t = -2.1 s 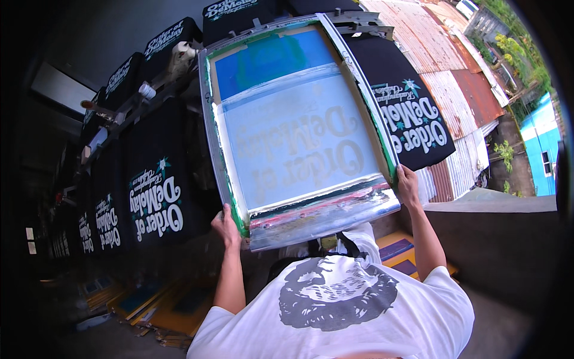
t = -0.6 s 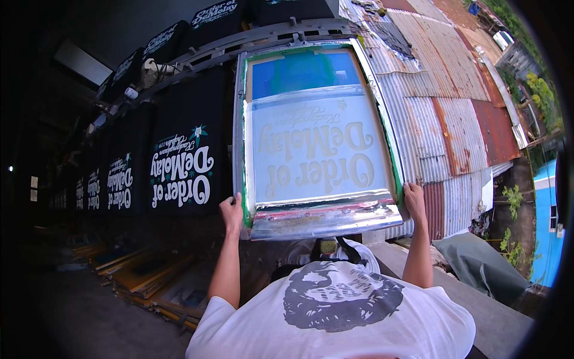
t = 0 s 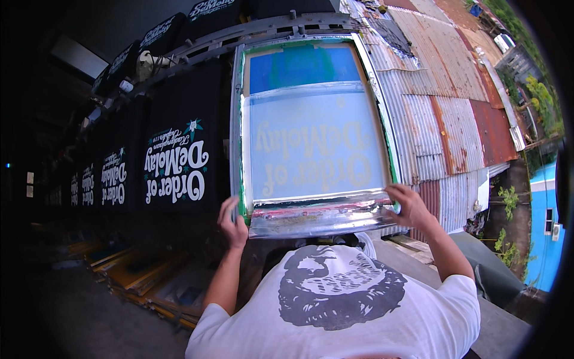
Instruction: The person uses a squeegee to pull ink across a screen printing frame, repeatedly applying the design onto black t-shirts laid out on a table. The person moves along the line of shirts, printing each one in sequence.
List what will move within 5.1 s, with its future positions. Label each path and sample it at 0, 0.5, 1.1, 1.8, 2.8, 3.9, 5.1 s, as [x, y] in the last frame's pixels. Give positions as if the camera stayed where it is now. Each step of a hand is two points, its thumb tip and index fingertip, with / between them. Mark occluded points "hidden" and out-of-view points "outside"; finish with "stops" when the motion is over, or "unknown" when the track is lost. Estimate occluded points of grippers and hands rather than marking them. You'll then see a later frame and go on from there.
metal-handled squeegee: [321, 219] [315, 194] [305, 89] [315, 173] [299, 101] [308, 89] [307, 109]
left hand: [240, 212]/[238, 202] [255, 204]/[258, 193] [245, 95]/[248, 93] [249, 178]/[252, 173] [240, 111]/[241, 110] [253, 96]/[256, 93] [247, 114]/[250, 112]
right hand: [389, 203]/[390, 187] [378, 194]/[373, 180] [366, 87]/[362, 85] [379, 168]/[376, 167] [359, 99]/[355, 97] [368, 86]/[362, 84] [369, 107]/[365, 104]

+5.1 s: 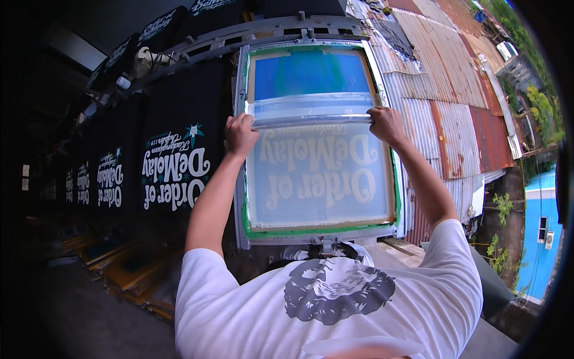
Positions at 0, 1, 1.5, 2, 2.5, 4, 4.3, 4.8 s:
aluminum screen printing frame: [317, 135] [317, 135] [315, 135] [314, 135] [261, 126] [94, 225] [85, 225] [74, 215]
metal-handled squeegee: [312, 121] [319, 233] [323, 228] [323, 227] [294, 240] [105, 246] [94, 244] [78, 231]
left hand: [250, 124]/[252, 122] [258, 243]/[263, 235] [236, 203]/[241, 212] [235, 202]/[238, 217] [203, 235]/[213, 244] [107, 282]/[112, 282] [97, 278]/[100, 277] [80, 260]/[83, 260]
right hand: [375, 121]/[371, 118] [381, 237]/[378, 221] [405, 196]/[399, 202] [406, 193]/[401, 204] [384, 177]/[378, 182] [93, 190]/[99, 191] [83, 195]/[87, 196] [70, 191]/[73, 192]

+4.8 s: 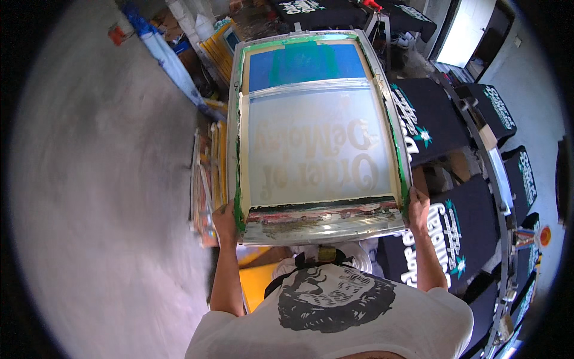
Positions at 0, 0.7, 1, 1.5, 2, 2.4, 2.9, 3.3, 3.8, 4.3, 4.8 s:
aluminum screen printing frame: [315, 127] [313, 54] [318, 38] [353, 34] [376, 31] [393, 27] [415, 30] [428, 33] [442, 38] stops
metal-handled squeegee: [322, 223] [308, 119] [301, 94] [324, 74] [346, 56] [363, 45] [384, 37] [397, 34] [411, 34] [409, 36] [406, 36]
left hand: [230, 201]/[234, 204] [239, 95]/[240, 101] [247, 68]/[248, 74] [284, 47]/[284, 52] [320, 25]/[321, 28] [344, 18]/[341, 21] [375, 14]/[371, 16] [395, 15]/[391, 15] [415, 19]/[411, 19] stops
right hand: [413, 187]/[408, 194] [383, 104]/[382, 112] [374, 94]/[373, 101] [386, 91]/[384, 96] [402, 75]/[401, 81] [409, 67]/[409, 71] [416, 63]/[415, 67] [419, 57]/[417, 60] stops

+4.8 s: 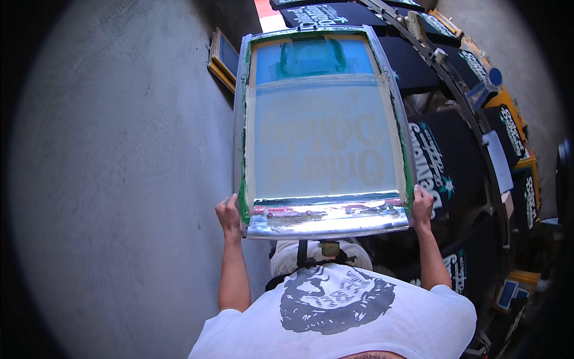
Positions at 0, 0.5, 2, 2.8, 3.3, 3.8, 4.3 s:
aluminum screen printing frame: [320, 123] [313, 118] [352, 137] [348, 134] stops
metal-handled squeegee: [328, 218] [321, 213] [316, 227] [311, 211] [311, 213] [311, 211] [314, 201]
left hand: [232, 194]/[235, 206] [225, 189]/[229, 199] [238, 173]/[237, 181] [242, 155]/[238, 163] [247, 157]/[242, 166] [236, 175]/[239, 161] [255, 182]/[265, 174]
right hand: [417, 185]/[412, 190] [418, 182]/[412, 188] [402, 227]/[396, 233] [391, 219]/[386, 226] [387, 218]/[383, 225] [374, 224]/[378, 216] [372, 222]/[372, 217]

